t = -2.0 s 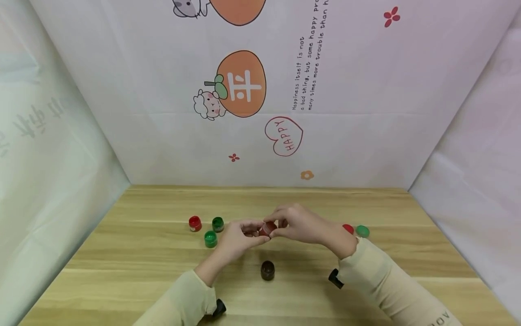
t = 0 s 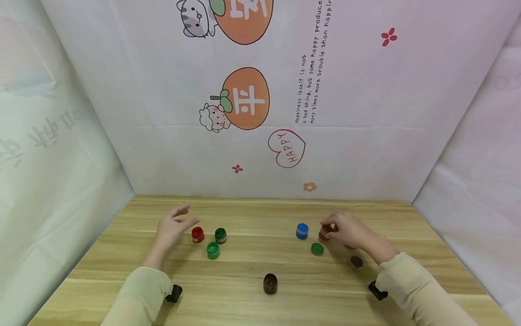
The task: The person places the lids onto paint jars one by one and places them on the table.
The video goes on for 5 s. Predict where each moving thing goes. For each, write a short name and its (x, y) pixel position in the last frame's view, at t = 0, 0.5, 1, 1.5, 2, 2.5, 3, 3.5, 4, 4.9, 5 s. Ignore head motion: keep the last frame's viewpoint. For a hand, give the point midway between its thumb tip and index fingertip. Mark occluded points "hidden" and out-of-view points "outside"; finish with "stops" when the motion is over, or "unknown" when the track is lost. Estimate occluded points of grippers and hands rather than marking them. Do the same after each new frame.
red paint jar: (198, 235) (198, 235) (198, 234) (197, 231) (196, 226) (203, 224) (210, 223) (219, 224) (227, 227) (242, 231) (243, 232)
red jar lid: (350, 242) (350, 242) (350, 242) (350, 242) (350, 242) (349, 241) (349, 240) (348, 237) (344, 234) (321, 225) (318, 224)
left hand: (200, 212) (201, 231) (202, 236) (201, 233) (202, 228) (207, 225) (215, 226) (224, 226) (232, 229) (248, 233) (249, 233)
right hand: (328, 230) (331, 232) (331, 232) (336, 230) (346, 234) (354, 242) (355, 244) (351, 239) (346, 237) (323, 229) (320, 228)

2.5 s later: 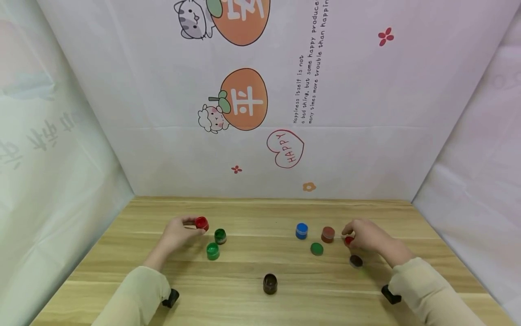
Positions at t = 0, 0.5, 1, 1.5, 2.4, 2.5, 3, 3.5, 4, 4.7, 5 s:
red paint jar: (202, 225) (209, 224) (218, 225) (226, 227) (241, 232) (242, 232) (249, 235) (256, 235) (259, 235) stops
red jar lid: (348, 241) (348, 240) (347, 236) (343, 233) (320, 224) (317, 224) (303, 225) (287, 225) (272, 224) (264, 229) (263, 229)
left hand: (207, 226) (215, 226) (224, 226) (231, 229) (247, 233) (248, 234) (254, 236) (262, 237) (265, 237) stops
right hand: (353, 241) (354, 243) (350, 239) (345, 237) (322, 229) (319, 228) (304, 229) (290, 228) (275, 229) (267, 234) (265, 234)

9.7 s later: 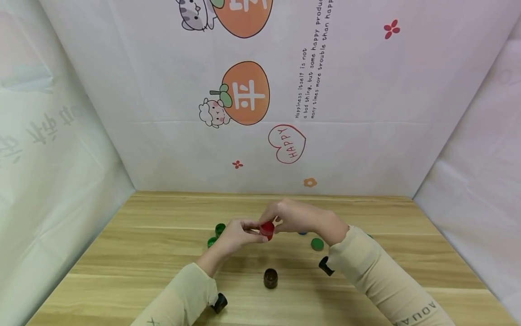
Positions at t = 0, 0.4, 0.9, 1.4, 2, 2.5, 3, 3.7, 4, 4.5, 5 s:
red paint jar: (267, 233) (267, 233) (268, 232) (268, 234) (268, 234) (268, 235) (267, 235) (267, 235) (268, 236) (279, 233) (286, 236)
red jar lid: (267, 226) (267, 226) (267, 226) (268, 228) (268, 228) (268, 229) (268, 229) (268, 230) (268, 230) (280, 228) (287, 231)
left hand: (273, 232) (273, 232) (273, 233) (274, 233) (274, 234) (274, 235) (273, 235) (273, 235) (273, 236) (265, 241) (268, 268)
right hand: (268, 231) (270, 231) (268, 235) (270, 236) (269, 236) (268, 235) (268, 235) (268, 235) (269, 237) (282, 233) (290, 236)

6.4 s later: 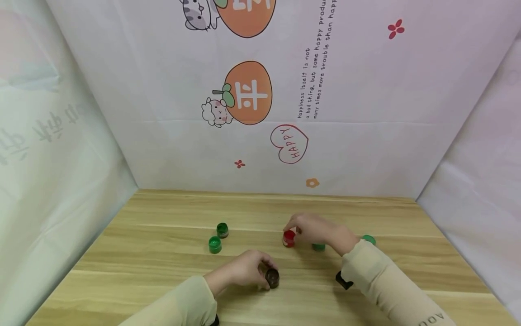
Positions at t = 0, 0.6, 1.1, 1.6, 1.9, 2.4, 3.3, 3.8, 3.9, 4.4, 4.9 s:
dark brown paint jar: (273, 278) (268, 265) (259, 257) (255, 250) (255, 249) (255, 250) (261, 247) (265, 246) (266, 246) (269, 246) (270, 248)
dark brown jar lid: hidden (358, 258) (358, 258) (358, 258) (357, 257) (356, 256) (335, 243) (317, 236) (312, 235) (294, 234) (278, 240)
left hand: (278, 280) (275, 269) (266, 259) (261, 252) (261, 251) (262, 252) (268, 249) (272, 247) (273, 247) (276, 248) (278, 249)
right hand: (294, 235) (306, 227) (327, 235) (352, 254) (360, 262) (360, 261) (337, 247) (318, 241) (314, 241) (296, 239) (281, 243)

